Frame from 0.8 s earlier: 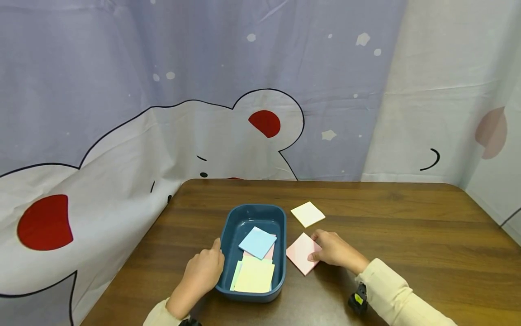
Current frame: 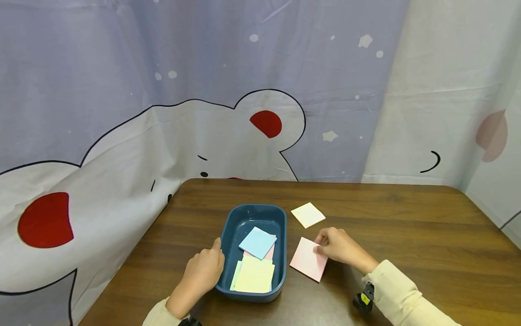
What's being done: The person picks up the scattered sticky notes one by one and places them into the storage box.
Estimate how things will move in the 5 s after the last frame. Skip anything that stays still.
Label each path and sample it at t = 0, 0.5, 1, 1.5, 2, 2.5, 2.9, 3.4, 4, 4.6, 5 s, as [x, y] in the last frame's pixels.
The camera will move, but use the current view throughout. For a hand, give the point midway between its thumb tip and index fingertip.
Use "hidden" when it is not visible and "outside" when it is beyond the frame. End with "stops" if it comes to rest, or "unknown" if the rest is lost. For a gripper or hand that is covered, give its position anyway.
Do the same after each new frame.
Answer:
pink sticky note pad: [309, 259] [311, 246] [309, 229] [299, 215] [281, 210] [263, 218] [254, 228] [251, 235] [254, 241] stops
right hand: [314, 248] [315, 233] [313, 216] [305, 204] [287, 199] [269, 206] [260, 215] [260, 223] [260, 225] [264, 225] [265, 221]

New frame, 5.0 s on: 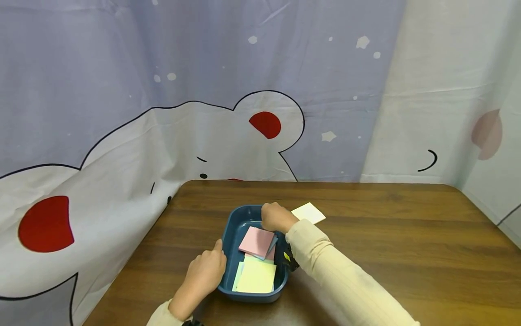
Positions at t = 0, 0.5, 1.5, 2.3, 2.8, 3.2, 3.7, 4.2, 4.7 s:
right hand: [267, 222] [272, 212] [319, 211] [310, 221] [310, 221] [312, 221] [318, 216] [317, 205] [315, 199]

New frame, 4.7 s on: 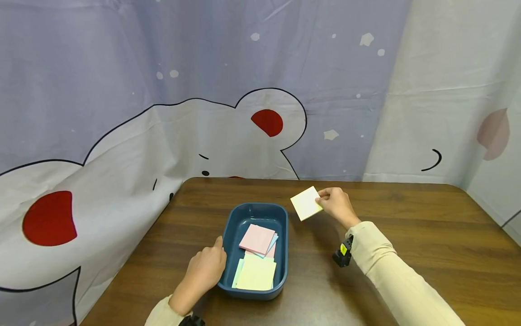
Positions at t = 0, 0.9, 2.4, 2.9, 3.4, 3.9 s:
pale yellow sticky note pad: [307, 204] [295, 205] [260, 229] [257, 235] stops
right hand: [316, 197] [304, 197] [265, 217] [261, 224] [267, 227] [270, 224]

